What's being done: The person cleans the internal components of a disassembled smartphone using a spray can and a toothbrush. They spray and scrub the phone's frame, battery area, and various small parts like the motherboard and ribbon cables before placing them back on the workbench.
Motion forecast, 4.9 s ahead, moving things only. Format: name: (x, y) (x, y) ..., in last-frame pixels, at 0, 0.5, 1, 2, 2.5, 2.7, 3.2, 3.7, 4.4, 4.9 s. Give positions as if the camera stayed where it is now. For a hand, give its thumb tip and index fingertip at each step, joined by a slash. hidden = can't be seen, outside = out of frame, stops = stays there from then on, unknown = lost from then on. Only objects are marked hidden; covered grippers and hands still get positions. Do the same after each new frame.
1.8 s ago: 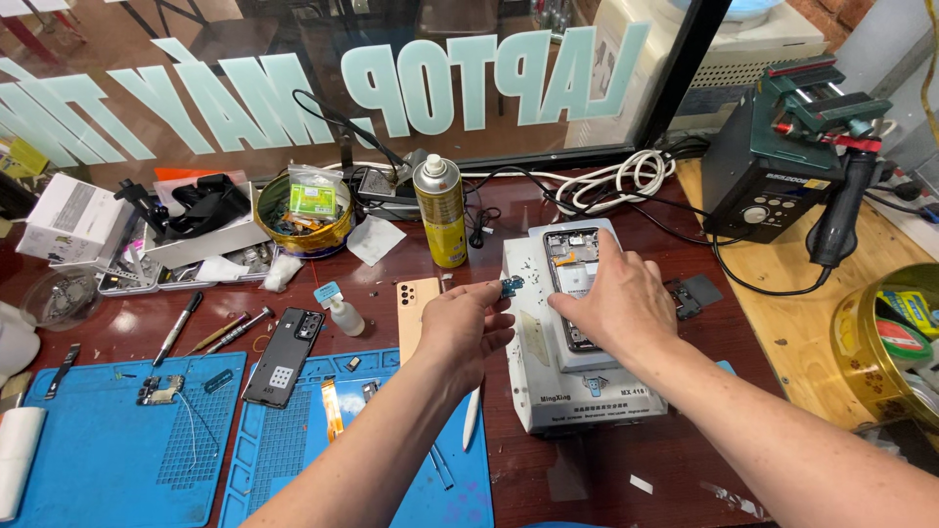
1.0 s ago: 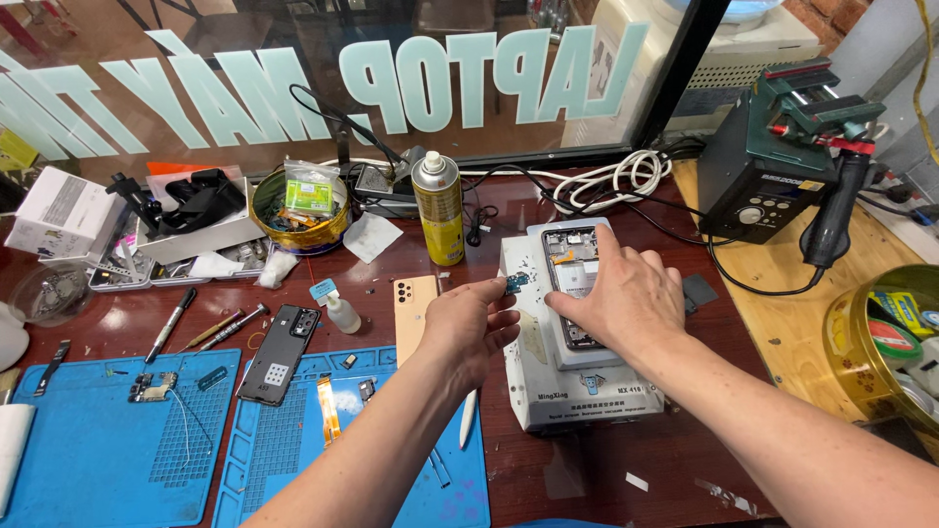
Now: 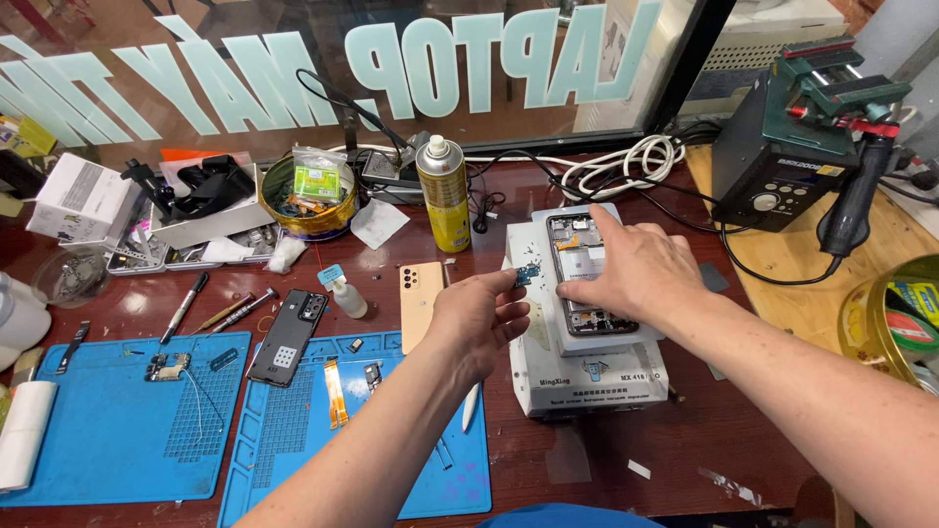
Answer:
small blue circuit board: (527, 273) (535, 275) (539, 270) (558, 273) (568, 273) (570, 273) (589, 235) (628, 196) (619, 234) (592, 212)
left hand: (512, 273)/(515, 280) (522, 274)/(523, 280) (526, 271)/(528, 276) (543, 272)/(545, 278) (553, 272)/(553, 279) (555, 273)/(555, 281) (578, 232)/(573, 239) (569, 272)/(557, 264) (576, 287)/(576, 285) (579, 286)/(577, 291)
right hand: (566, 295)/(598, 206) (569, 296)/(601, 209) (569, 295)/(604, 211) (566, 295)/(611, 204) (573, 294)/(605, 224) (592, 265)/(601, 222) (607, 231)/(596, 226) (643, 197)/(639, 196) (634, 235)/(632, 236) (602, 206)/(600, 207)

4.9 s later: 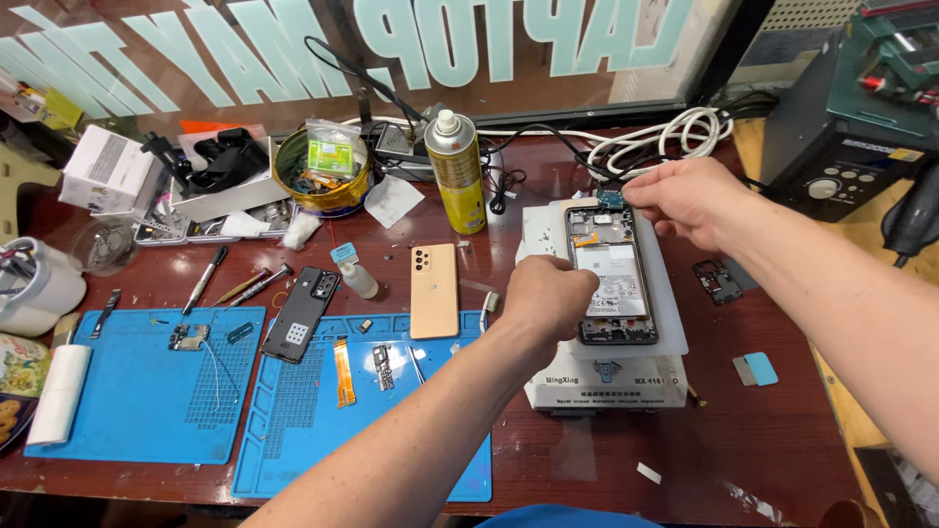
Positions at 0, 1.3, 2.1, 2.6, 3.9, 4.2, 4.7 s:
black phone speaker module: (383, 367) hidden (380, 335) (303, 220) (357, 223) (344, 198) (313, 184)
pink and white toothbrush: (487, 312) (487, 312) (470, 345) (466, 307) (462, 147) (432, 115) (428, 122)
left hand: (587, 284)/(586, 286) (465, 256)/(459, 246) (382, 343)/(374, 334) (335, 236)/(347, 229) (372, 212)/(392, 180) (357, 189)/(382, 165) (335, 175)/(367, 153)
right hand: (622, 191)/(621, 193) (609, 148)/(607, 143) (473, 294)/(475, 293) (457, 289)/(469, 277) (457, 151)/(473, 162) (444, 131)/(441, 95) (446, 145)/(434, 112)

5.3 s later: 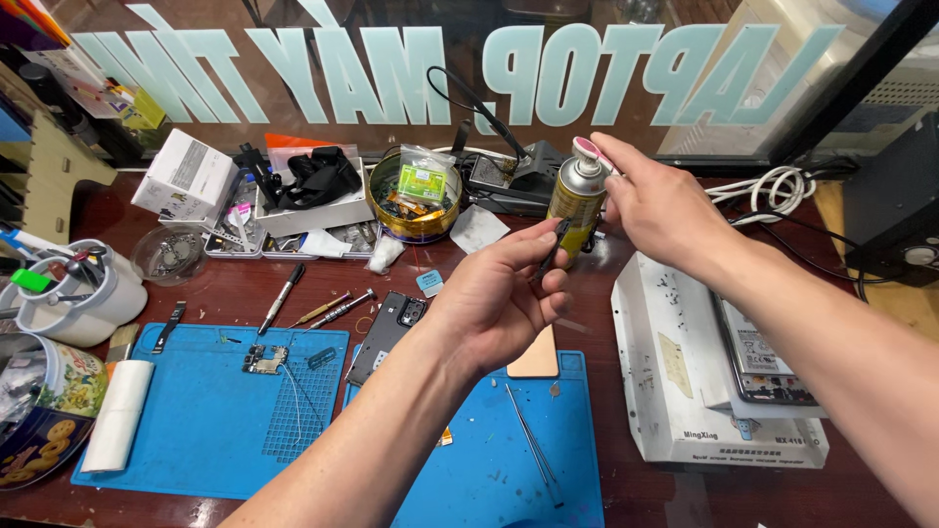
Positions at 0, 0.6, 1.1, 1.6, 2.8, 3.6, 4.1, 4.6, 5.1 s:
black phone speaker module: (552, 249) (554, 239) (562, 243) (562, 236) (556, 258) (526, 259) (525, 253) (547, 262) (549, 257)
pink and white toothbrush: (605, 161) (663, 190) (681, 174) (641, 200) (637, 253) (608, 169) (599, 179) (611, 178) (653, 205)
left hand: (548, 238)/(565, 218) (547, 226)/(567, 208) (562, 230)/(588, 208) (553, 220)/(577, 200) (565, 226)/(588, 202) (523, 241)/(531, 230) (522, 229)/(528, 244) (543, 242)/(553, 246) (548, 246)/(565, 230)
right hand: (602, 184)/(588, 138) (640, 236)/(620, 171) (654, 214)/(624, 151) (651, 221)/(621, 149) (646, 241)/(608, 175) (619, 180)/(607, 156) (608, 201)/(588, 168) (614, 191)/(599, 157) (636, 247)/(599, 180)

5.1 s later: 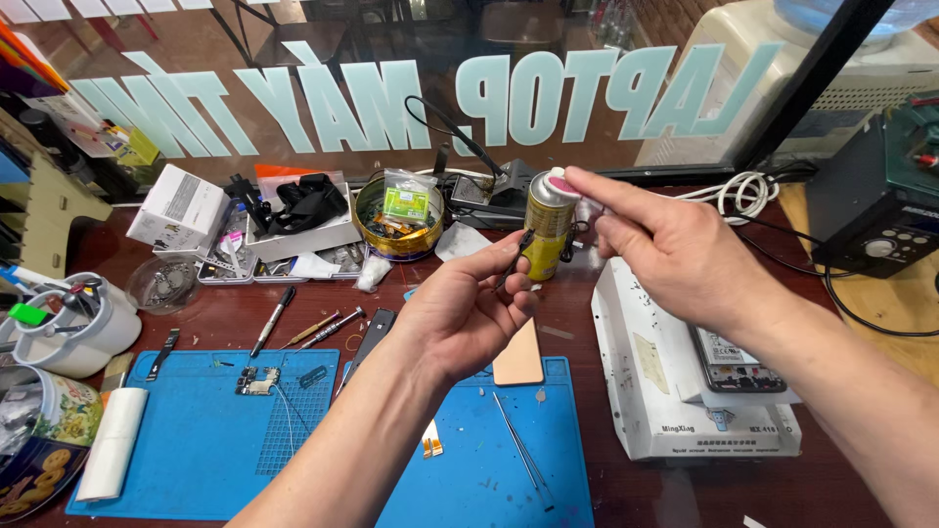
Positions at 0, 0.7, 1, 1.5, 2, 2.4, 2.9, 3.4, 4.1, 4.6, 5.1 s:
black phone speaker module: (515, 257) (516, 245) (516, 257) (536, 246) (545, 253) (530, 246) (528, 231) (526, 232) (506, 230) (507, 216) (510, 227)
pink and white toothbrush: (590, 199) (591, 189) (568, 232) (579, 210) (601, 205) (630, 166) (568, 179) (559, 179) (569, 151) (566, 178) (588, 171)
left hand: (512, 246)/(529, 231) (512, 230)/(533, 208) (512, 230)/(532, 207) (509, 244)/(510, 233) (511, 246)/(514, 236) (497, 243)/(495, 224) (488, 239)/(484, 232) (491, 235)/(486, 227) (487, 243)/(484, 236) (484, 235)/(484, 226) (487, 242)/(489, 229)
right hand: (588, 241)/(550, 182) (602, 229)/(554, 173) (594, 235)/(553, 174) (588, 241)/(552, 176) (611, 234)/(574, 184) (636, 188)/(620, 155) (574, 187)/(567, 158) (583, 199)/(559, 167) (571, 181)/(547, 126) (558, 224)/(525, 175) (579, 217)/(540, 164)

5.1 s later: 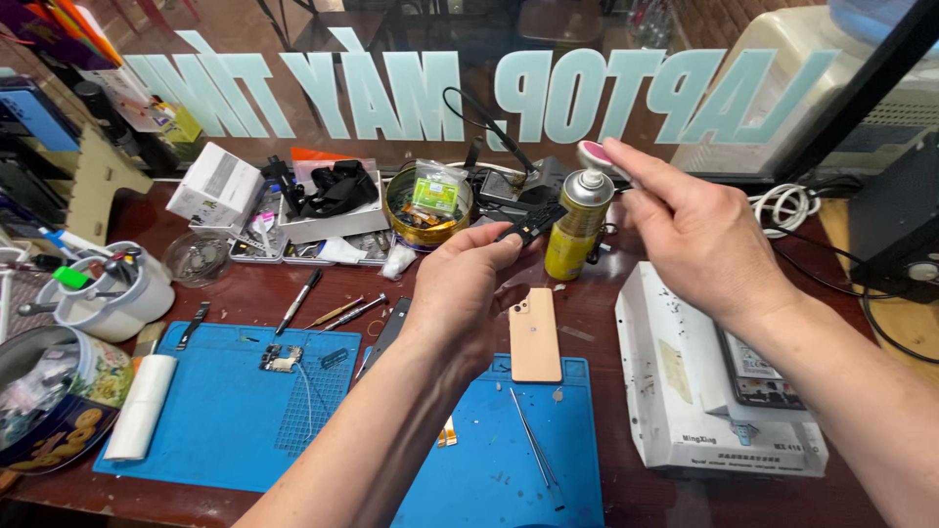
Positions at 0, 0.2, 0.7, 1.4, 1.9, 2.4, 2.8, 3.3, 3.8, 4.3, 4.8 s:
black phone speaker module: (534, 224) (536, 224) (528, 215) (536, 233) (505, 269) (513, 258) (522, 259) (551, 228) (571, 231) (570, 225) (572, 233)
pink and white toothbrush: (619, 172) (610, 185) (597, 188) (649, 155) (590, 176) (587, 178) (593, 180) (618, 176) (661, 183) (686, 156) (688, 182)
left hand: (510, 238)/(513, 225) (508, 240)/(512, 228) (522, 232)/(516, 223) (522, 235)/(522, 219) (490, 253)/(479, 234) (508, 241)/(500, 224) (518, 240)/(512, 224) (541, 211)/(560, 199) (559, 217)/(578, 206) (565, 208)/(586, 193) (569, 211)/(593, 194)
right hand: (606, 218)/(571, 162) (595, 233)/(561, 175) (615, 230)/(591, 173) (649, 170)/(642, 125) (599, 192)/(581, 167) (600, 195)/(581, 166) (607, 194)/(588, 164) (625, 209)/(605, 144) (669, 229)/(635, 160) (665, 217)/(645, 143) (676, 232)/(656, 163)

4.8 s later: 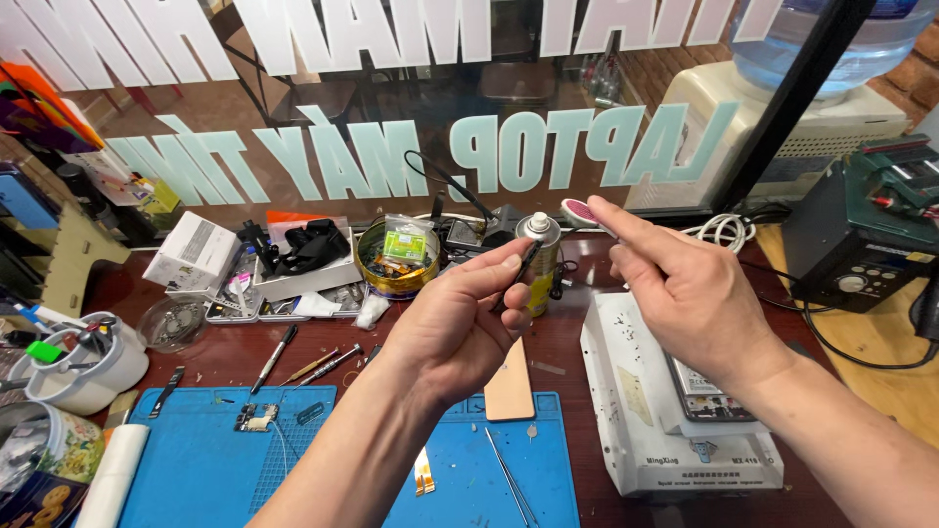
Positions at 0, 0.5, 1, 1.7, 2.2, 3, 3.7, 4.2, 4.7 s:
black phone speaker module: (518, 274) (510, 273) (502, 269) (492, 277) (495, 273) (455, 295) (462, 298) (461, 306) (463, 287)
pink and white toothbrush: (605, 224) (587, 228) (566, 234) (574, 221) (564, 227) (616, 241) (531, 258) (557, 212) (541, 220)
left hand: (512, 255)/(534, 238) (506, 258)/(529, 239) (498, 258)/(517, 240) (486, 265)/(506, 249) (483, 261)/(505, 251) (451, 282)/(461, 263) (454, 288)/(467, 272) (450, 293)/(461, 274) (451, 274)/(460, 263)
right hand: (602, 268)/(576, 211) (596, 275)/(562, 219) (592, 274)/(549, 219) (573, 266)/(540, 214) (568, 269)/(533, 217) (613, 259)/(597, 218) (532, 287)/(500, 237) (556, 224)/(547, 186) (551, 228)/(538, 215)

